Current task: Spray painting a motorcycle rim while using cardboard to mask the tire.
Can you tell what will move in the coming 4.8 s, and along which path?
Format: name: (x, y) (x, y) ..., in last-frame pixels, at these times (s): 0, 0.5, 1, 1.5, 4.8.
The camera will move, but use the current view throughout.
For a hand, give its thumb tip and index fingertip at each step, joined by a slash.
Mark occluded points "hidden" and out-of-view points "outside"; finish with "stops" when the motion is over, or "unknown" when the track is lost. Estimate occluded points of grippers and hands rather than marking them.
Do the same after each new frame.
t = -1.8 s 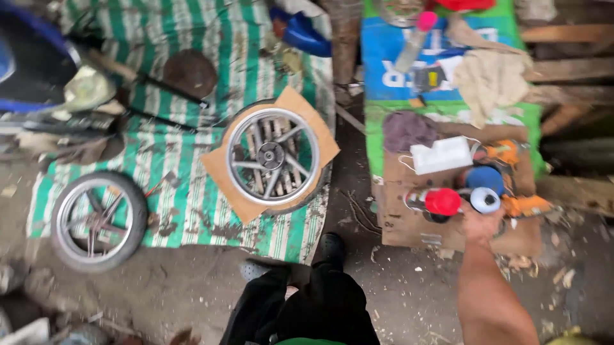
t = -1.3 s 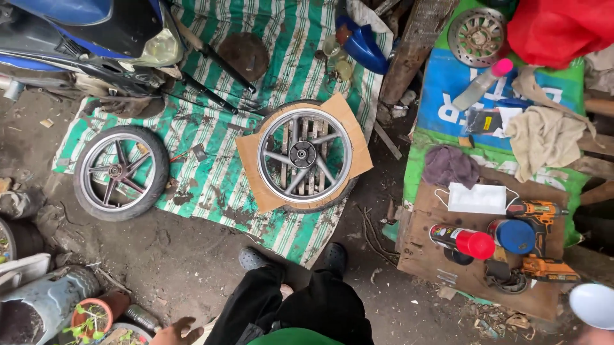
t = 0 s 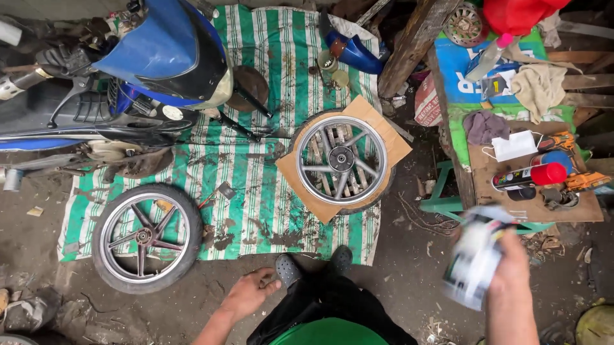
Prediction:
white and black spray paint can: (477, 257) (422, 258) (429, 206) (337, 240) (392, 198)
left hand: (282, 284)/(276, 274) (305, 287)/(296, 278) (308, 284)/(303, 274) (257, 256)/(264, 253) (278, 251)/(283, 258)
right hand: (496, 234)/(473, 226) (420, 216)/(406, 212) (447, 191)/(435, 190) (352, 216)/(354, 213) (406, 176)/(404, 178)

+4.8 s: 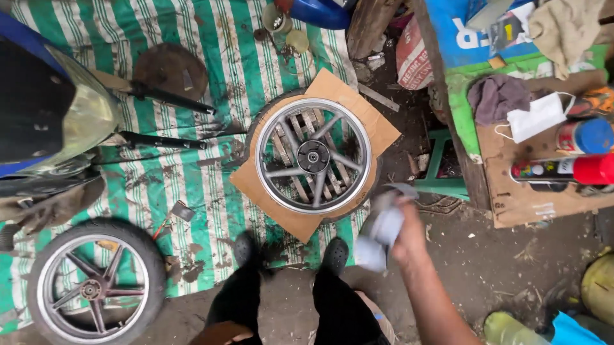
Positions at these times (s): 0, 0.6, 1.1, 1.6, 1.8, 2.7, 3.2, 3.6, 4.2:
white and black spray paint can: (382, 228) (338, 197) (340, 167) (307, 164) (296, 179) (378, 128) (327, 149) (309, 137) (295, 165)
left hand: (241, 330)/(252, 331) (284, 207)/(287, 202) (289, 206)/(291, 196) (291, 233)/(299, 217) (293, 208)/(282, 183) (291, 198)/(276, 169) (294, 208)/(294, 189) (295, 218)/(296, 199) (292, 226)/(295, 207)
right hand: (398, 201)/(395, 202) (331, 185)/(327, 163) (337, 157)/(357, 139) (305, 155)/(319, 137) (304, 175)/(311, 150) (394, 120)/(392, 110) (319, 143)/(324, 121) (303, 144)/(302, 123) (287, 153)/(300, 136)

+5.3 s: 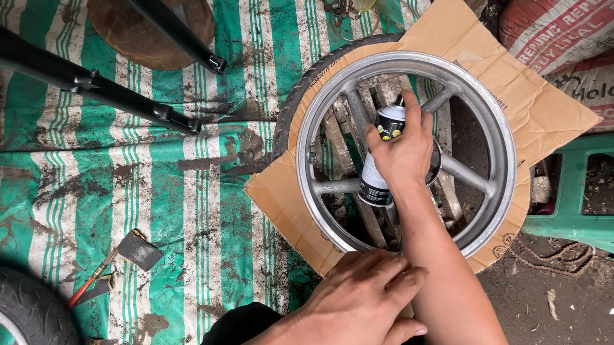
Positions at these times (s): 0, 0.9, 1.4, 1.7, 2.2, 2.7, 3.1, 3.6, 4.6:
white and black spray paint can: (385, 154) (388, 146) (393, 149) (373, 176) (369, 181) (369, 169) (387, 159) (402, 132) (392, 120)
left hand: (418, 329)/(419, 273) (423, 327)/(424, 273) (431, 334)/(432, 277) (435, 336)/(437, 281) outside/(446, 292) outside/(453, 300) outside/(454, 311) outside/(463, 324) outside/(441, 307)
right hand: (371, 129)/(405, 92) (378, 120)/(410, 86) (381, 123)/(413, 87) (356, 152)/(380, 114) (351, 158)/(372, 119) (352, 145)/(373, 105) (370, 134)/(394, 94) (377, 117)/(393, 65) (362, 111)/(363, 65)

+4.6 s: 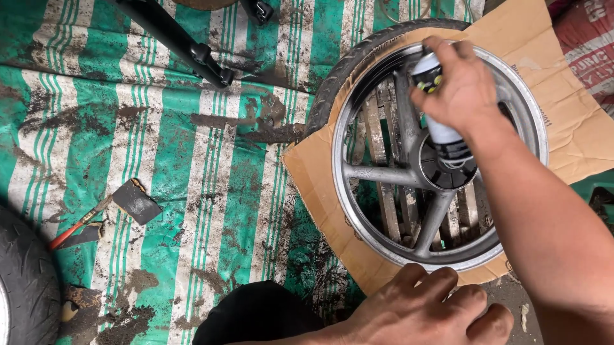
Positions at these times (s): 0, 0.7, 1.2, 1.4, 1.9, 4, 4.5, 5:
white and black spray paint can: (441, 110) (435, 117) (431, 107) (433, 107) (407, 145) (401, 195) (413, 121) (425, 169)
right hand: (412, 94)/(426, 43) (406, 106)/(414, 57) (399, 88)/(408, 43) (404, 95)/(411, 43) (374, 140)/(369, 95) (377, 204)/(360, 165) (382, 117)/(378, 70) (403, 146)/(427, 102)

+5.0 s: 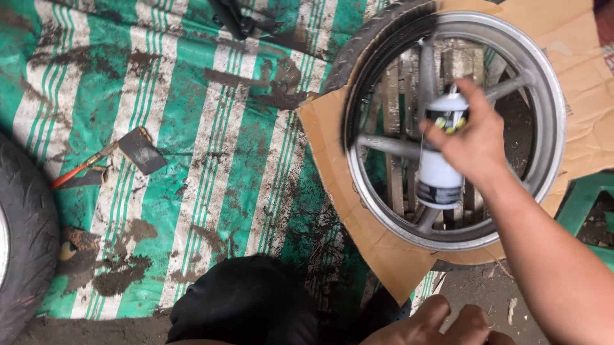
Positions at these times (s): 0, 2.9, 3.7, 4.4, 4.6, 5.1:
white and black spray paint can: (444, 150) (429, 222) (466, 184) (580, 214) (592, 159) (454, 105)
right hand: (425, 124)/(456, 80) (395, 209)/(401, 162) (431, 173)/(429, 122) (572, 156)/(574, 149) (556, 123)/(569, 49) (417, 110)/(397, 69)

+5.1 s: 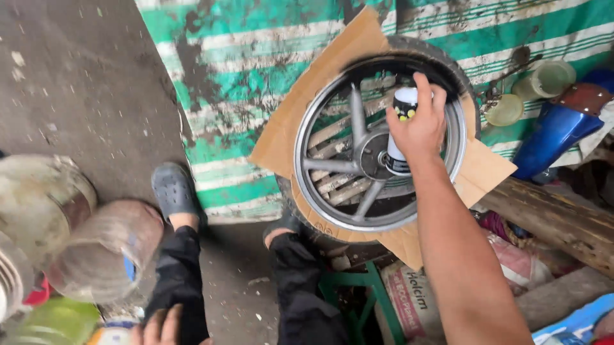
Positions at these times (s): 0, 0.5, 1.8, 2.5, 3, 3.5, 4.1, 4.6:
white and black spray paint can: (403, 130) (392, 126) (387, 113) (366, 126) (334, 179) (341, 166) (346, 182) (358, 144)
left hand: (207, 330)/(178, 306) (222, 339)/(195, 322) (223, 338)/(198, 325) (225, 339)/(202, 329) (224, 340)/(202, 329) (224, 339)/(202, 328) stops
right hand: (391, 110)/(415, 76) (378, 105)/(397, 73) (370, 98)/(376, 58) (348, 116)/(347, 79) (325, 192)/(319, 164) (324, 166)/(325, 142) (327, 170)/(334, 139) (345, 123)/(361, 95)

